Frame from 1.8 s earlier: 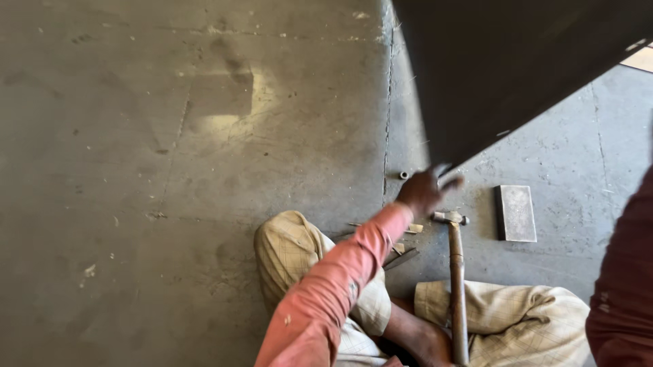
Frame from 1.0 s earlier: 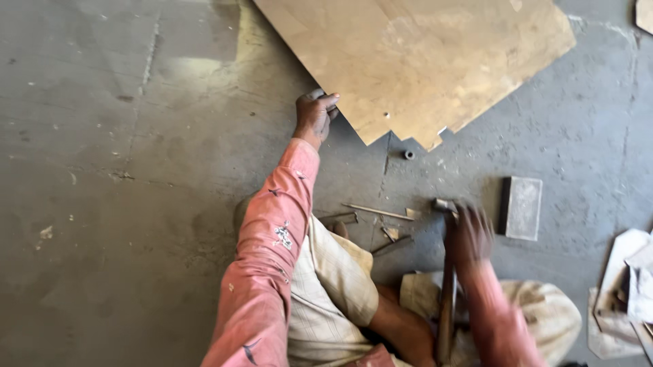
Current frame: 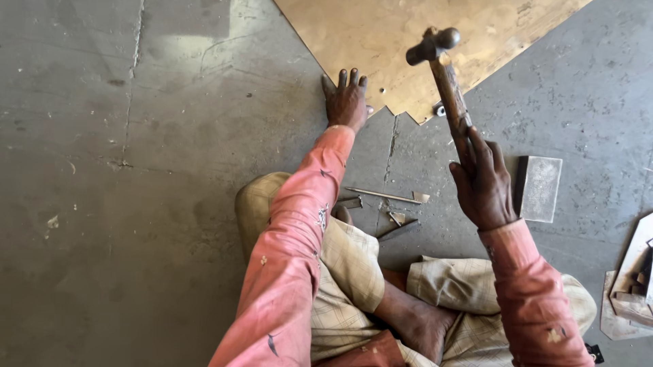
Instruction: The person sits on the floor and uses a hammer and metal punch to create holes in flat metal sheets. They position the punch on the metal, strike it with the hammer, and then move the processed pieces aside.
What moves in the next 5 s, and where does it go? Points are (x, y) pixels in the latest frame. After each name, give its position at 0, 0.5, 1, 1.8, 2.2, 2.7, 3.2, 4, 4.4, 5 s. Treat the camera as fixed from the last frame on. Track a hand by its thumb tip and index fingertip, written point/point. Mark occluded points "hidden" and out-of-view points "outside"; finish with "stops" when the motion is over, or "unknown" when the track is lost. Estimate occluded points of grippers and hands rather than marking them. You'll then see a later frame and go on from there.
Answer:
large notched metal sheet: (418, 36) (418, 36) (418, 36) outside outside outside outside outside outside hidden
ball-peen hammer with wooden handle: (453, 102) (429, 110) (425, 181) (438, 265) (438, 265) (438, 265) (438, 265) (438, 265) (438, 265) (469, 238)
left hand: (370, 109)/(364, 79) (373, 112)/(367, 77) (387, 86)/(392, 70) (346, 49)/(351, 62) (331, 58)/(337, 65) (309, 120)/(309, 131) (372, 110)/(375, 114) (393, 142)/(377, 135) (399, 127)/(384, 125) (375, 163)/(378, 167)
right hand: (453, 166)/(472, 130) (434, 166)/(439, 137) (428, 218)/(436, 188) (449, 239)/(452, 223) (521, 120)/(509, 118) (519, 86)/(511, 84) (592, 225)/(584, 230) outside (473, 196)/(459, 194) (447, 212)/(463, 191)

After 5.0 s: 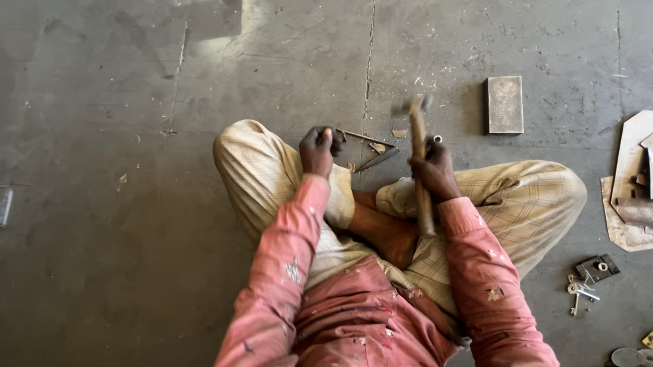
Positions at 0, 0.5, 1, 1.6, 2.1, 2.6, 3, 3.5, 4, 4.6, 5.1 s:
ball-peen hammer with wooden handle: (420, 163) (430, 83) (428, 97) (492, 138) (459, 219) (459, 247) (459, 247) (459, 247) (459, 247) (464, 190) (431, 137)
rectangular steel block: (504, 105) (504, 105) (504, 105) (504, 105) (504, 105) (504, 105) (491, 122) (425, 123) (418, 152) stops
small notched metal plate: hidden hidden hidden hidden hidden hidden outside (537, 150) (418, 125) (418, 127) (418, 134)
left hand: (330, 129)/(336, 133) (307, 257)/(322, 255) (425, 307)/(425, 298) (481, 286)/(485, 268) (409, 173)/(424, 167) (381, 175)/(381, 168) (474, 170)/(479, 142) (436, 148)/(440, 117) (390, 125)/(390, 121) (397, 133)/(390, 128) (396, 134)/(390, 130)
right hand: (410, 157)/(420, 137) (398, 105)/(406, 102) (390, 130)/(395, 125) (456, 151)/(470, 144) (453, 248)/(451, 244) outside (651, 184)/outside unknown

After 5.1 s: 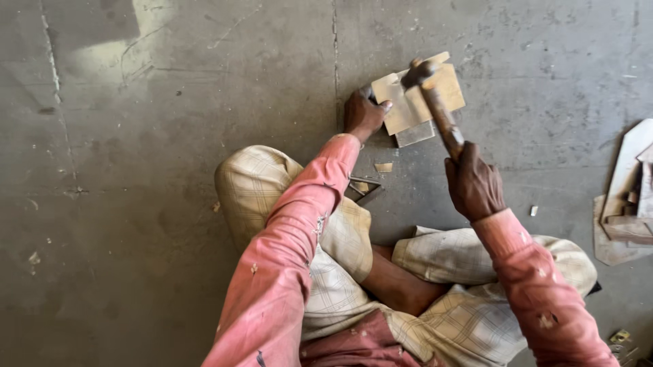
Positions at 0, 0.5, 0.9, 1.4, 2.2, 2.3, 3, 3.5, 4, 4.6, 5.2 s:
ball-peen hammer with wooden handle: (441, 117) (431, 107) (451, 112) (464, 133) (498, 135) (488, 135) (484, 126) (447, 118) (450, 127) (463, 138) (452, 119)
small notched metal plate: (418, 97) (425, 88) (419, 89) (417, 83) (387, 80) (395, 86) (393, 87) (386, 95) (390, 80) (386, 95) (388, 98)
left hand: (391, 94)/(383, 85) (394, 97)/(384, 93) (394, 97)/(380, 96) (392, 91)/(377, 92) (409, 119)/(400, 115) (381, 77)/(362, 63) (384, 91)/(369, 84) (385, 98)/(365, 87) (384, 94)/(367, 91) (375, 94)/(350, 82) (379, 105)/(361, 96)
right hand: (448, 156)/(462, 147) (443, 143)/(456, 134) (454, 152)/(467, 142) (469, 164)/(482, 153) (492, 167)/(511, 157) (486, 170)/(504, 157) (483, 168)/(503, 147) (455, 156)/(466, 121) (458, 168)/(470, 133) (473, 172)/(484, 139) (459, 155)/(471, 120)

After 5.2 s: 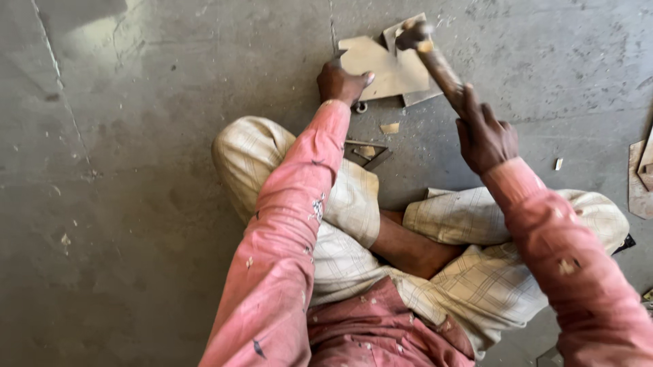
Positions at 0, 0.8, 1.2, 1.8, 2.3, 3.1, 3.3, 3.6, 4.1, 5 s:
ball-peen hammer with wooden handle: (448, 85) (445, 94) (442, 82) (439, 71) (513, 102) (464, 127) (471, 201) (468, 211) (457, 198) (484, 169)
small notched metal plate: (384, 67) (383, 67) (425, 84) (425, 77) (403, 51) (410, 55) (412, 57) (425, 61) stops
dark steel chisel: (377, 160) (377, 160) (377, 160) (377, 160) (377, 160) (377, 160) (377, 160) (375, 162) (399, 57) (413, 53)
left hand: (372, 76)/(354, 68) (375, 75)/(350, 68) (401, 86)/(383, 79) (401, 81)/(385, 82) (396, 85)/(398, 87) (392, 61)/(382, 64) (396, 71)/(384, 68) (383, 149)/(381, 147) (405, 66)/(395, 44) (416, 72)/(416, 43)
right hand: (459, 124)/(469, 84) (459, 134)/(469, 95) (459, 124)/(472, 86) (456, 116)/(468, 78) (500, 141)/(531, 102) (475, 167)/(483, 129) (469, 208)/(473, 184) (470, 217)/(468, 196) (453, 212)/(470, 181) (474, 202)/(482, 199)

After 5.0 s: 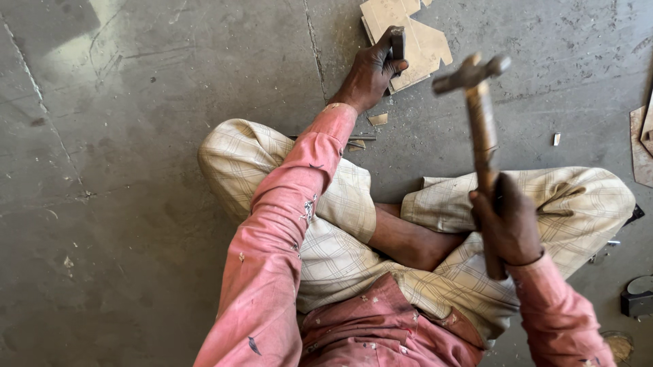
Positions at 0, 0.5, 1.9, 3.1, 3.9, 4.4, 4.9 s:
ball-peen hammer with wooden handle: (485, 158) (616, 151) (450, 74) (423, 213) (423, 213) (423, 213) (491, 194)
small notched metal plate: (411, 43) (411, 43) (411, 43) (535, 34) (494, 23) (488, 30) (488, 30)
dark steel chisel: (397, 45) (404, 56) (365, 26) (294, 45) stops
thin metal punch: (357, 138) (357, 138) (357, 138) (496, 80) outside outside (634, 29)
left hand: (407, 62)/(404, 32) (411, 68)/(413, 55) (378, 30)/(368, 9) (406, 81)/(413, 63) (486, 15)/(488, 7) (496, 34)/(492, 23) (497, 38)/(496, 45)
right hand: (475, 194)/(484, 190) (534, 161)/(554, 159) (463, 135)/(477, 115) (554, 69)/(548, 67) (514, 57)/(506, 58) (509, 89)/(527, 87) (490, 213)/(499, 188)

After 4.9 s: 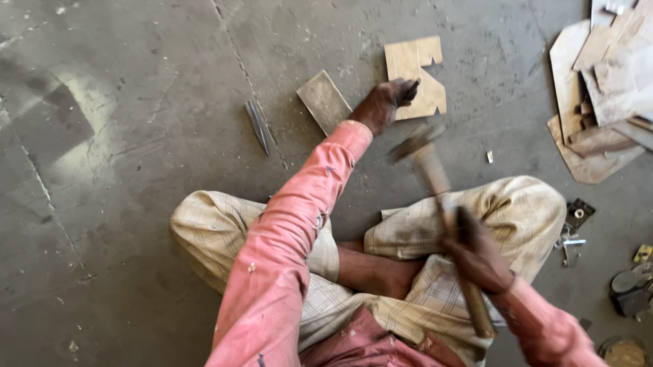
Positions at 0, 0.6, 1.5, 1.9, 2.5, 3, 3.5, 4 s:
ball-peen hammer with wooden handle: (450, 219) (584, 181) (414, 239) (414, 239) (414, 239) (414, 239) (414, 239) (409, 233)
small notched metal plate: (414, 76) (414, 76) (412, 85) (411, 74) (426, 95) (432, 93) (436, 94) (435, 102)
thin metal punch: (410, 90) (400, 111) (399, 91) (438, 70) (388, 62) (381, 55) (404, 72) (406, 85)
left hand: (410, 90)/(412, 95) (403, 103)/(415, 95) (400, 104)/(404, 97) (400, 109)/(407, 104) (387, 91)/(386, 96) (387, 71)/(390, 69) (406, 90)/(405, 79) (406, 97)/(407, 86)
right hand: (446, 237)/(452, 212) (515, 215)/(519, 203) (429, 102)/(427, 101) (428, 105)/(433, 105) (466, 77)/(466, 71) (473, 80)/(472, 76) (472, 78)/(476, 73) (404, 232)/(415, 212)

